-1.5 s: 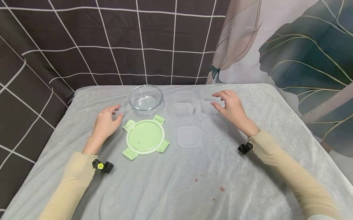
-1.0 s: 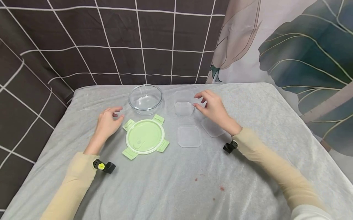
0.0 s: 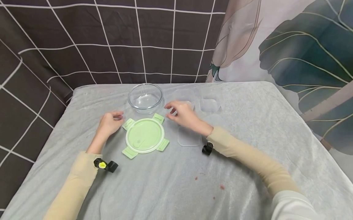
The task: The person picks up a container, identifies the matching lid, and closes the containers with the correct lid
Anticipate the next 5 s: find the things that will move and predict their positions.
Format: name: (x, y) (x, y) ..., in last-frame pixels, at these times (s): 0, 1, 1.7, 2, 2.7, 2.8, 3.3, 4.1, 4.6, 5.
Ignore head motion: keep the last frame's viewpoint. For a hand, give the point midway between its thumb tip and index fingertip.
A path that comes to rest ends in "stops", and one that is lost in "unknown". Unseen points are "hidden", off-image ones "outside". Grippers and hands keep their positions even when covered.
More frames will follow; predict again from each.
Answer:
round green lid with four tabs: (145, 136) (145, 136) (145, 136) (145, 136) (145, 135) (145, 135) (145, 134) (145, 125) (146, 119) (147, 113)
left hand: (124, 116) (127, 122) (128, 123) (128, 123) (128, 122) (128, 121) (128, 119) (125, 109) (126, 104) (125, 99)
right hand: (167, 112) (161, 118) (162, 119) (161, 118) (159, 117) (160, 117) (160, 115) (161, 106) (162, 100) (162, 96)

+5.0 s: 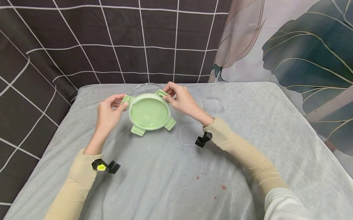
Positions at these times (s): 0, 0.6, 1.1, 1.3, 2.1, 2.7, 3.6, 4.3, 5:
round green lid with four tabs: (149, 112) (148, 101) (148, 94) (147, 91) (148, 84) (147, 83) (146, 86) (146, 88) (147, 92)
left hand: (128, 99) (124, 93) (124, 88) (124, 86) (127, 85) (128, 89) (131, 95) (132, 100) (133, 106)
right hand: (165, 95) (165, 89) (167, 84) (168, 82) (168, 80) (167, 84) (163, 91) (163, 96) (165, 101)

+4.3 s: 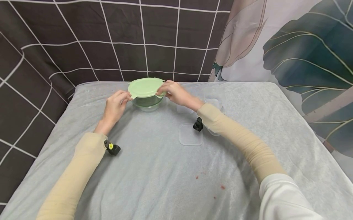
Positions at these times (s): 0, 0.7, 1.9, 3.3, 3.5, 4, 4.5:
round green lid with four tabs: (146, 87) (147, 91) (147, 93) (147, 94) stops
left hand: (131, 99) (132, 105) (133, 107) (154, 97) unknown
right hand: (163, 94) (165, 100) (163, 104) (162, 86) (163, 84) (163, 82) (160, 83)

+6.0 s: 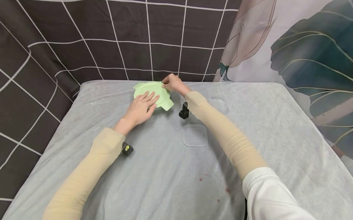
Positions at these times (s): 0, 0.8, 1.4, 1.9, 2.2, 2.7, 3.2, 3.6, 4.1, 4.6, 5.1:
right hand: (164, 84) (164, 84) (164, 84) (164, 84) (164, 84) (164, 84) (164, 85) (163, 83) (166, 86) (164, 93) (163, 103)

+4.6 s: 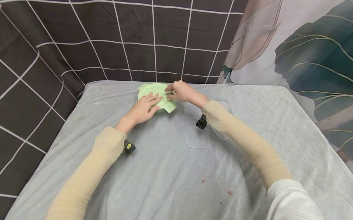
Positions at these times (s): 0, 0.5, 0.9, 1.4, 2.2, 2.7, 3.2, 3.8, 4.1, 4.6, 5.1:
right hand: (168, 94) (166, 104) (167, 107) (165, 107) (166, 108) (166, 107) (167, 108) (168, 102) (162, 96) (157, 97) (157, 97)

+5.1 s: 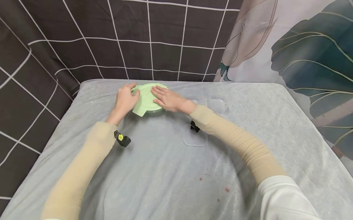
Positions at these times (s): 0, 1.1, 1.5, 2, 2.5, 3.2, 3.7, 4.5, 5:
left hand: (138, 86) (141, 88) (140, 91) (141, 91) (141, 90) (142, 89) (147, 101) (147, 111) (148, 112)

